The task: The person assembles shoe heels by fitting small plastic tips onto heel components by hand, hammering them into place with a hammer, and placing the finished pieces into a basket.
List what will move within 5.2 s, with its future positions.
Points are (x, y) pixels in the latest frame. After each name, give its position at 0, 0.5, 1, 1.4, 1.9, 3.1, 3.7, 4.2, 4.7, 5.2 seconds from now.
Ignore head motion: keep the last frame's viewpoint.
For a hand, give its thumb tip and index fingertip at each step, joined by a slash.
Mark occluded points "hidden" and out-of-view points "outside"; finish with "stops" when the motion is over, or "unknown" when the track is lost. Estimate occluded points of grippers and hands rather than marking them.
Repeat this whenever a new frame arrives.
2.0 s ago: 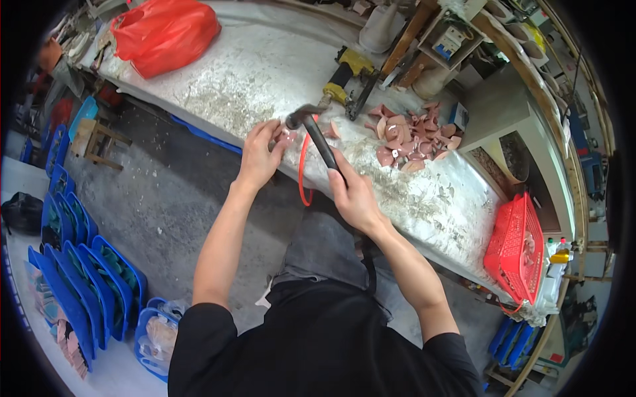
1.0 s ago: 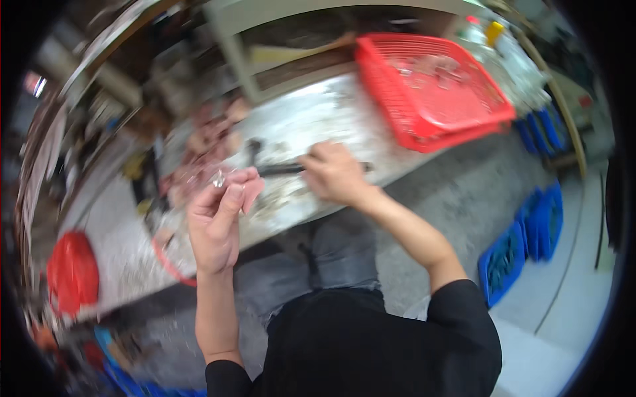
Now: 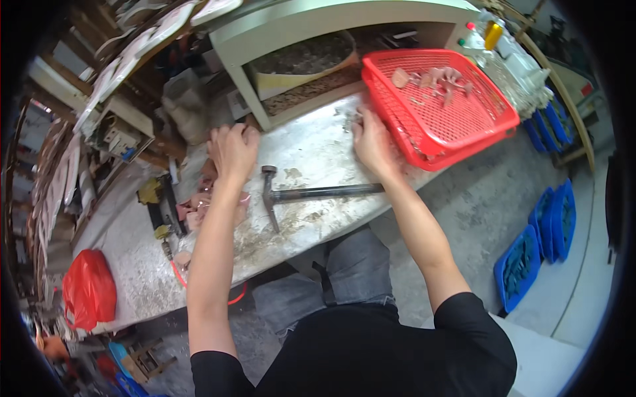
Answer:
black-handled hammer: (310, 193) (310, 193) (310, 193) (310, 193) (310, 193) (310, 193) (302, 191) (309, 182) (193, 254) (188, 261)
pink shoe heel: hidden (244, 186) (228, 239) (256, 230) (253, 227) (243, 230) (246, 230) (185, 278) (179, 283) (179, 285)
small plastic heel tip: hidden (347, 149) (314, 176) (289, 208) (275, 224) hidden hidden hidden hidden hidden
left hand: (251, 130)/(244, 130) (240, 184)/(241, 184) (232, 229)/(228, 223) (263, 229)/(258, 226) (258, 223)/(253, 219) (255, 223)/(248, 220) (253, 224)/(246, 218) (183, 263)/(176, 260) (177, 275)/(170, 275) (177, 277)/(171, 276)
right hand: (356, 124)/(359, 110) (352, 141)/(340, 140) (319, 166)/(306, 168) (291, 202)/(278, 202) (278, 218)/(264, 218) (259, 227)/(249, 223) (334, 205)/(330, 185) (330, 223)/(322, 210) (209, 288)/(194, 264) (201, 287)/(183, 267)

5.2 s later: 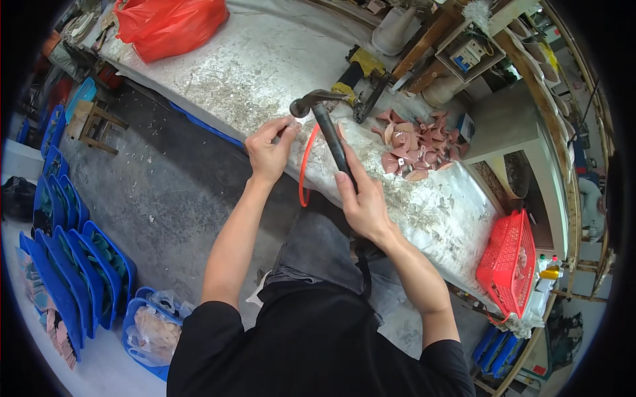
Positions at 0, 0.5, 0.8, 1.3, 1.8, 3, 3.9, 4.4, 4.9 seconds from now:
black-handled hammer: (331, 137) (351, 135) (351, 143) (344, 145) (328, 152) (433, 219) (465, 242) stops
pink shoe heel: (284, 133) (281, 133) (284, 134) (288, 132) (287, 133) (298, 137) hidden hidden hidden
small plastic heel tip: hidden hidden hidden hidden hidden hidden hidden (471, 216) (489, 258)
left hand: (295, 127)/(290, 119) (294, 128)/(287, 118) (295, 127)/(288, 117) (293, 126)/(290, 118) (291, 139)/(284, 116) (302, 146)/(309, 143) (522, 256)/(527, 249) (437, 159)/(439, 152) (448, 169)/(449, 166)
right hand: (340, 174)/(346, 140) (359, 182)/(365, 147) (358, 187)/(363, 153) (351, 187)/(359, 151) (332, 184)/(341, 152) (424, 246)/(434, 231) (474, 232)/(486, 228) (473, 217)/(474, 217) (493, 266)/(488, 250)

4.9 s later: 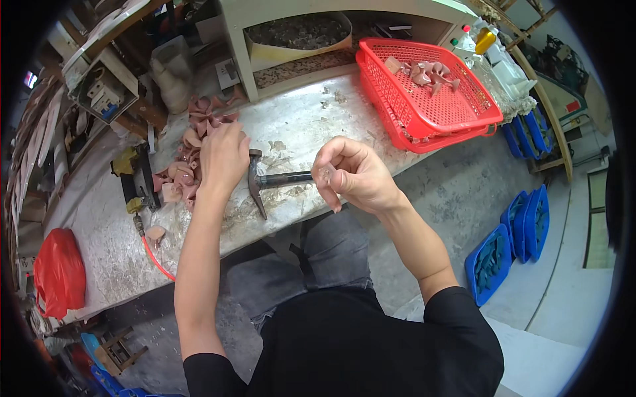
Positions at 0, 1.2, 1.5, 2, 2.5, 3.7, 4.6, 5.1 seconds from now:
black-handled hammer: (292, 179) (292, 179) (292, 179) (292, 179) (288, 176) (134, 283) (141, 269) (148, 267)
pink shoe heel: hidden (235, 208) (240, 208) (233, 208) (226, 219) (148, 269) stops
small plastic heel tip: (327, 174) (230, 200) hidden hidden hidden hidden hidden hidden
left hand: (241, 131)/(238, 128) (231, 206)/(230, 195) (232, 206)/(230, 194) (239, 198)/(230, 191) (231, 207)/(218, 199) (145, 259)/(142, 257) stops
right hand: (342, 177)/(319, 167) (236, 204)/(227, 194) (240, 207)/(240, 199) (274, 169)/(265, 145) (315, 192)/(316, 188) (168, 275)/(149, 255) (174, 264)/(161, 245) (181, 263)/(168, 244)

